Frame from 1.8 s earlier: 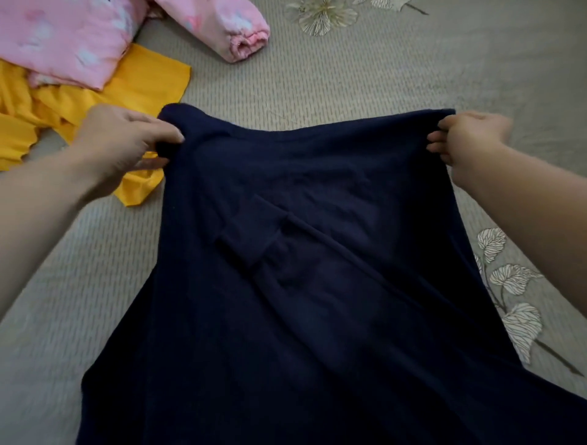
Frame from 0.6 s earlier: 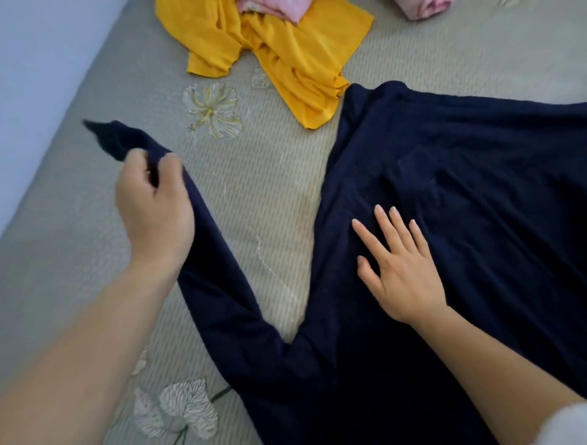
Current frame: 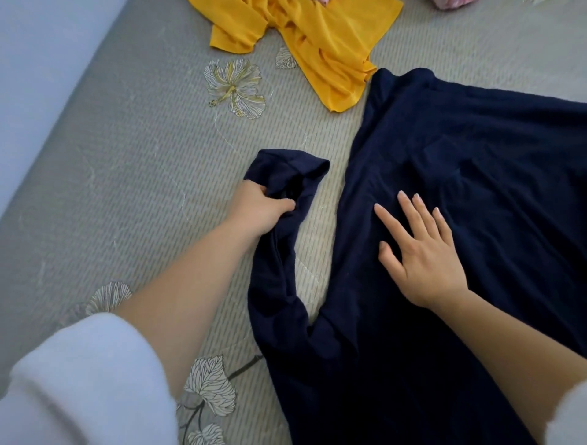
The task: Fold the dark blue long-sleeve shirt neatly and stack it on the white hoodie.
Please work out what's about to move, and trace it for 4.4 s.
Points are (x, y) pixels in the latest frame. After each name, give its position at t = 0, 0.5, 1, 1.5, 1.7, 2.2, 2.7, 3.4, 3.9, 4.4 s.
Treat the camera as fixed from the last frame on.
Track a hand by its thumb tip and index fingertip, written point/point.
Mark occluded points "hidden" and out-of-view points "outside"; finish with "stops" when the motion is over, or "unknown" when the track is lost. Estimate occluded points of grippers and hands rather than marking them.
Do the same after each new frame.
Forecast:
dark blue long-sleeve shirt: (477, 275) (463, 283) (440, 294) (437, 334) (503, 376) (546, 357) (500, 329) (501, 326) (496, 327) (501, 330)
left hand: (294, 201)/(285, 206) (68, 225)/(76, 221) (17, 257)/(38, 256) (23, 212)/(23, 219) (187, 219)/(187, 234) (532, 365)/(513, 315) (344, 406)/(320, 345) (295, 444)/(310, 397) outside outside
right hand: (383, 242)/(380, 204) (377, 242)/(382, 203) (263, 365)/(253, 319) (267, 369)/(259, 319) (322, 367)/(319, 317) (542, 381)/(532, 348) (557, 282)/(569, 302) outside outside outside

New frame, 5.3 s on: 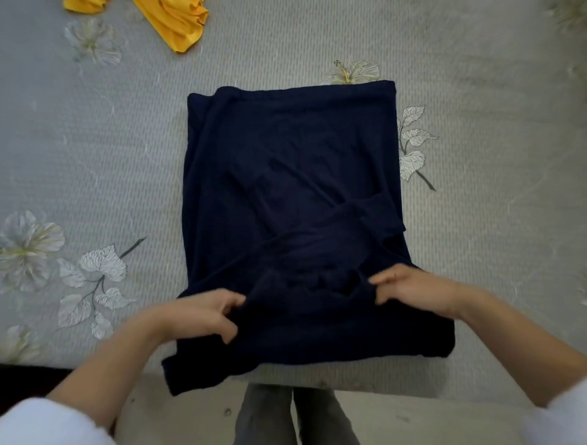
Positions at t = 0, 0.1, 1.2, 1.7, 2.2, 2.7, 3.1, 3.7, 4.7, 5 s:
dark blue long-sleeve shirt: (298, 234) (297, 223) (296, 173) (295, 170) (295, 170) (288, 202) (283, 204) (252, 193) (224, 193) (209, 230)
left hand: (232, 341)/(255, 332) (228, 293)/(255, 281) (193, 101)/(195, 103) (272, 194)/(263, 166) (282, 243)/(304, 206) (245, 267)/(278, 236) (357, 301)/(356, 251) (305, 239)/(310, 219) (194, 249)/(169, 250) (128, 270)/(115, 261)
right hand: (375, 302)/(357, 308) (371, 254)/(352, 254) (371, 103)/(375, 106) (335, 188)/(337, 163) (373, 188)/(379, 169) (383, 263)/(387, 235) (389, 212)/(405, 210) (351, 143)/(352, 140) (270, 157)/(274, 161) (295, 234)/(303, 247)

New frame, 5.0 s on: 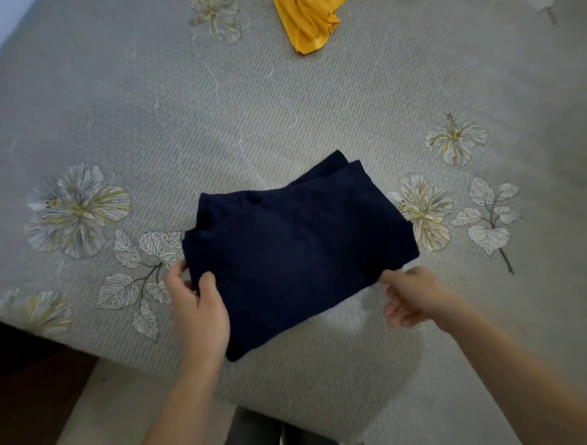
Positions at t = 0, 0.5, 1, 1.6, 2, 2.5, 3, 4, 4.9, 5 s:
dark blue long-sleeve shirt: (293, 250) (293, 243) (288, 249) (430, 347) outside hidden hidden hidden outside outside
left hand: (205, 271)/(191, 255) (256, 267)/(224, 236) (228, 277)/(185, 264) (295, 286)/(293, 268) outside unknown
right hand: (379, 280)/(386, 297) (329, 224)/(337, 191) (353, 226)/(369, 213) (533, 350)/(530, 336) outside unknown

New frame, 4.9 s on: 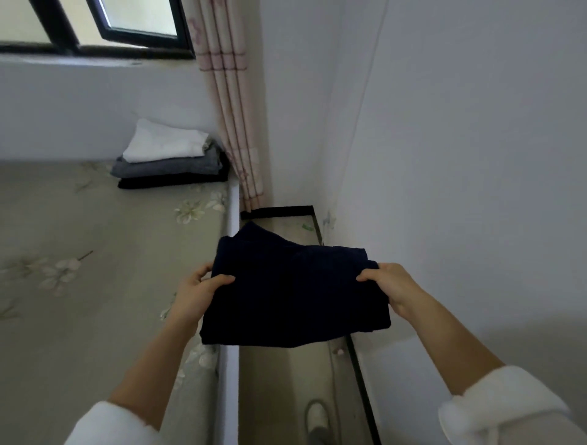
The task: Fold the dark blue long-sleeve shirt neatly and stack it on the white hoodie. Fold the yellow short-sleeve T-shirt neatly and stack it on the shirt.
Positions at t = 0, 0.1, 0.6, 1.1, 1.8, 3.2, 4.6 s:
dark blue long-sleeve shirt: (293, 292) (290, 264) (261, 168) (198, 119) (158, 114) (164, 122) hidden
left hand: (233, 275)/(230, 265) (233, 254)/(230, 245) (218, 174)/(215, 168) (165, 130)/(162, 125) (125, 119)/(118, 114) (156, 157)/(150, 160) outside
right hand: (356, 278)/(354, 275) (345, 252)/(343, 249) (296, 162)/(295, 162) (229, 121)/(227, 120) (189, 123)/(190, 122) (179, 151)/(180, 151) outside

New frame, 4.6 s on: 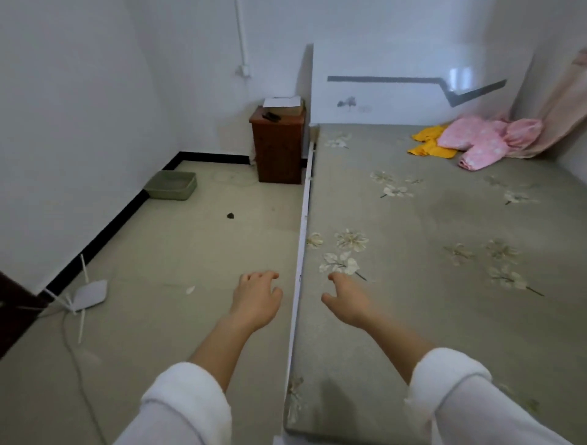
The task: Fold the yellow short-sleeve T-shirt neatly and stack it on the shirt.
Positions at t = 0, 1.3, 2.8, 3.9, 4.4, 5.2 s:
yellow short-sleeve T-shirt: (431, 143) (431, 143) (431, 143) (409, 136) (374, 147) (363, 152)
left hand: (275, 285)/(275, 271) (254, 127)/(260, 124) (370, 125)/(374, 126) (383, 142)/(388, 138) (366, 146)/(371, 147) (365, 140)/(365, 141)
right hand: (321, 293)/(331, 275) (275, 141)/(287, 140) (380, 130)/(387, 133) (389, 147)/(390, 149) (356, 156)/(355, 161) (344, 140)/(349, 147)

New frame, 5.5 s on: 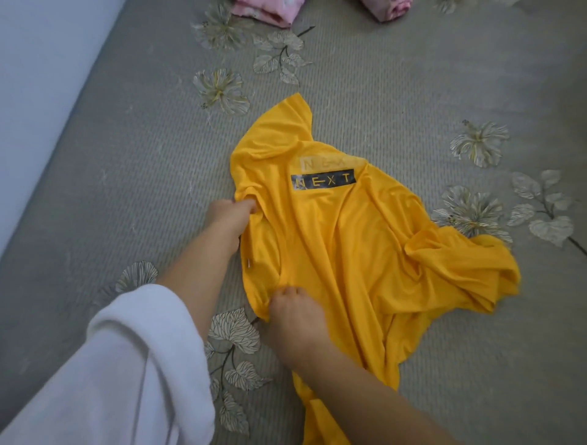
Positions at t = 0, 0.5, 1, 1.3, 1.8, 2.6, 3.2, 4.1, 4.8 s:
yellow short-sleeve T-shirt: (353, 252) (432, 260) outside outside hidden (555, 250) (501, 248) (560, 265) (532, 262)
left hand: (255, 208)/(251, 211) (243, 141)/(265, 154) unknown
right hand: (269, 314)/(276, 306) outside unknown

